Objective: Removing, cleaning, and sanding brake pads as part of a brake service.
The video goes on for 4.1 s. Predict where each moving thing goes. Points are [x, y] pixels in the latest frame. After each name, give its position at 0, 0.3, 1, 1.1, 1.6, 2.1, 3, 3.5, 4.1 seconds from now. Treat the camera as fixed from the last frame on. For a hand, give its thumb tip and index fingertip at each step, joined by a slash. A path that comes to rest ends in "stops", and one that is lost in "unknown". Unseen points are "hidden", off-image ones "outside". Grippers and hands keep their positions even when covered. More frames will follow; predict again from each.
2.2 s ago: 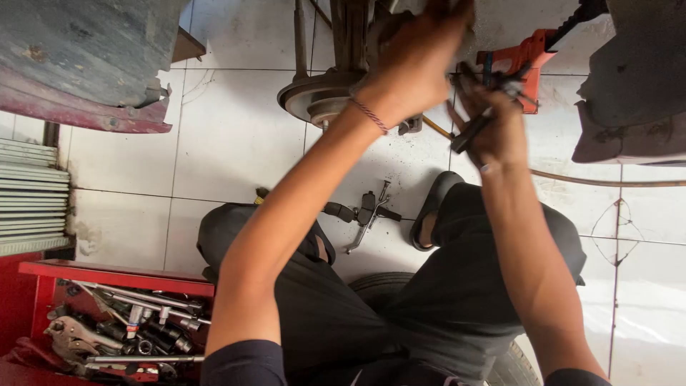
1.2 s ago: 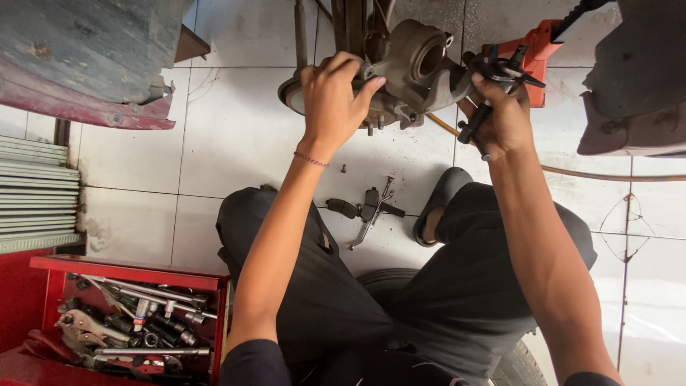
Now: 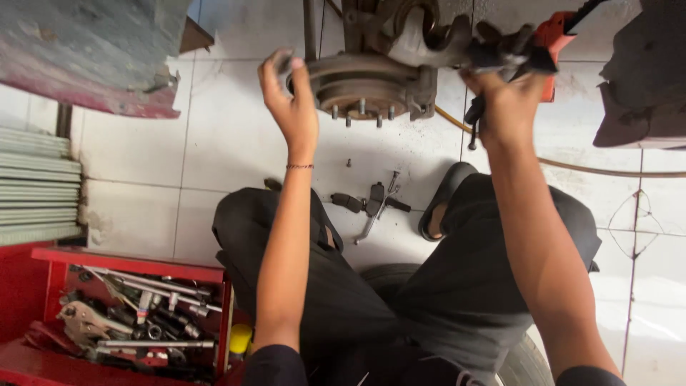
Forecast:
brake caliper: [420, 32] [420, 32] [420, 32] [420, 32] [420, 32] [420, 32] [420, 32] [420, 32] [440, 28]
threaded brake piston compressor tool: [493, 84] [492, 109] [570, 184] [593, 201] [601, 190] [585, 181] [590, 187] [588, 188] [567, 182]
flat metal compressor plate: [520, 60] [544, 92] [611, 177] [625, 199] [651, 184] [630, 170] [634, 177] [626, 179] [607, 169]
dark brake pad: [346, 202] [346, 202] [346, 202] [346, 202] [340, 188] [325, 179] [348, 50] [381, 21] outside
small metal clip: [285, 66] [294, 175] hidden hidden hidden [349, 186] [349, 186] [349, 186] hidden
left hand: [309, 58]/[298, 45] [304, 167]/[305, 166] [342, 201]/[346, 191] [345, 195]/[347, 184] [345, 206]/[344, 190] [352, 196]/[347, 213] [373, 74]/[360, 36] unknown
right hand: [473, 64]/[505, 34] [513, 81]/[516, 80] [562, 167]/[589, 153] [588, 182]/[627, 177] [620, 174]/[620, 166] [605, 162]/[612, 156] [614, 165]/[615, 165] [606, 167]/[610, 160] [582, 160]/[584, 157]

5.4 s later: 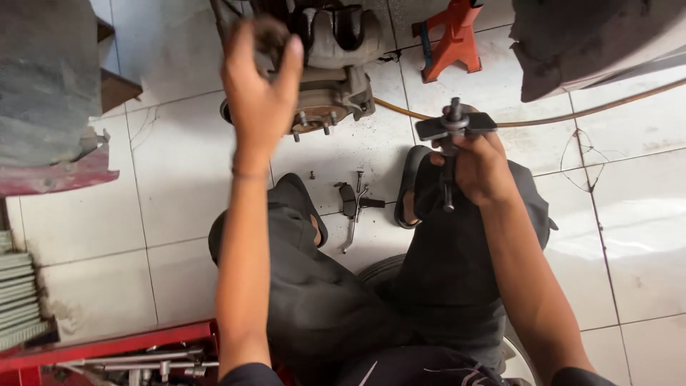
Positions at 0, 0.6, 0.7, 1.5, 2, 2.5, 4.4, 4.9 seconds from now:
threaded brake piston compressor tool: [451, 148] [397, 98] [382, 96] [307, 97] [295, 106] [289, 111] [378, 17] outside
flat metal compressor plate: [457, 125] [388, 56] [374, 58] [283, 75] [268, 80] [262, 82] hidden hidden
left hand: [303, 42]/[288, 28] [378, 85]/[372, 37] [365, 80]/[358, 35] [271, 88]/[243, 70] [251, 102]/[222, 87] [242, 102]/[215, 87] unknown
right hand: [458, 138]/[458, 111] [396, 64]/[385, 56] [378, 69]/[366, 70] [332, 150]/[331, 117] [315, 155]/[306, 144] [317, 141]/[293, 166] [419, 28]/[420, 13] outside

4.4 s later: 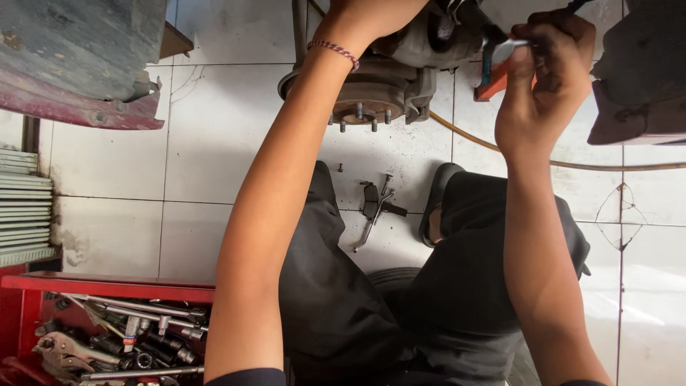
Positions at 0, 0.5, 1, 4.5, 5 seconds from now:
threaded brake piston compressor tool: [477, 24] [494, 4] [475, 14] [458, 39] [461, 44]
right hand: [518, 44]/[524, 29] [519, 11]/outside [513, 28]/[515, 17] [446, 85]/[469, 68] outside/[502, 18]

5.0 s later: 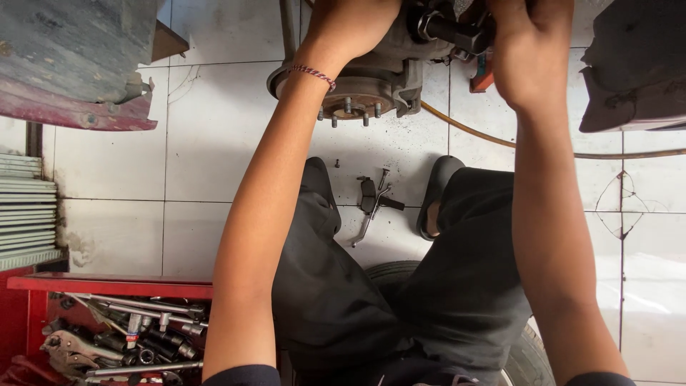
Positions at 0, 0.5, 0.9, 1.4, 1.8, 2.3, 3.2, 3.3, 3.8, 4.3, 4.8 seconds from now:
brake caliper: [413, 30] [413, 29] [414, 29] [399, 30] [404, 21] [401, 23] [402, 24] [404, 26] [405, 23] [408, 14] [403, 8]
threaded brake piston compressor tool: [450, 30] [440, 15] [462, 24] [464, 23] [459, 18] [437, 25] [437, 22] [440, 22] [437, 19] [432, 16] [423, 4]
flat metal compressor plate: hidden hidden hidden [397, 14] [404, 2] [398, 6] [404, 4] [406, 6] [408, 3] hidden hidden
right hand: outside/[492, 2] [490, 54]/[456, 5] [460, 63]/[462, 11] [453, 50]/[462, 25] [463, 41]/[465, 33] [470, 53]/outside [425, 71]/[448, 52] [429, 33]/[460, 31] outside [460, 50]/[448, 20] [433, 29]/outside

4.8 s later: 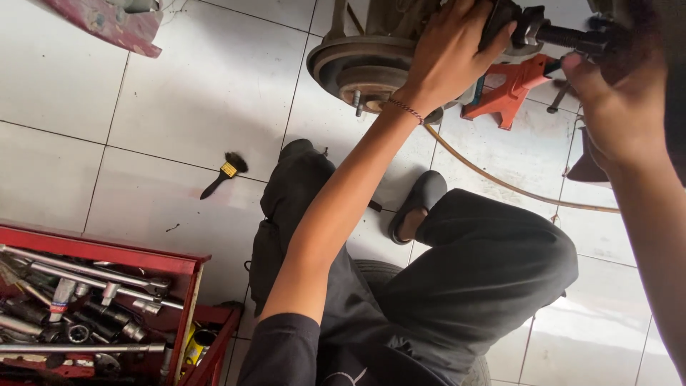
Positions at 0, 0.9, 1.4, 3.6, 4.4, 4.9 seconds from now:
brake caliper: [498, 30] [503, 33] [503, 35] [512, 44] [499, 40] [503, 41]
threaded brake piston compressor tool: [566, 38] [569, 42] [570, 48] [594, 15] [325, 224] [347, 234]
left hand: [510, 30]/[493, 15] [512, 38]/[492, 20] [511, 35]/[490, 23] outside [335, 232]/[333, 239] [359, 201]/[355, 198]
right hand: [567, 65]/[608, 10] [556, 124]/[542, 110] [569, 110]/[595, 76] [550, 37]/[527, 18] [536, 25]/[530, 16] [533, 28]/[537, 13]

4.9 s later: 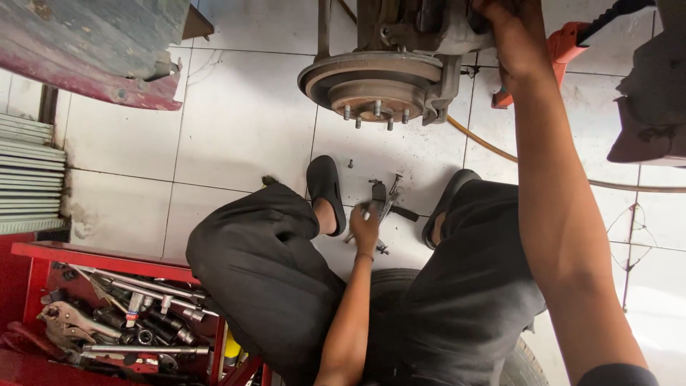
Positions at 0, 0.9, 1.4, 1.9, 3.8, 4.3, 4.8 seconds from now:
brake caliper: [456, 27] [475, 26] [467, 31] [475, 18] [360, 31] [346, 43] hidden
flat metal compressor plate: hidden hidden [495, 133] [446, 206] [427, 216] stops
dark brake pad: hidden hidden [471, 131] [429, 205] [425, 212] stops
left hand: [373, 205]/[370, 203] [468, 44]/outside [470, 54]/[444, 14] [473, 44]/[451, 7] [330, 7]/[343, 22] [308, 23]/[322, 37] [358, 78]/[352, 89]

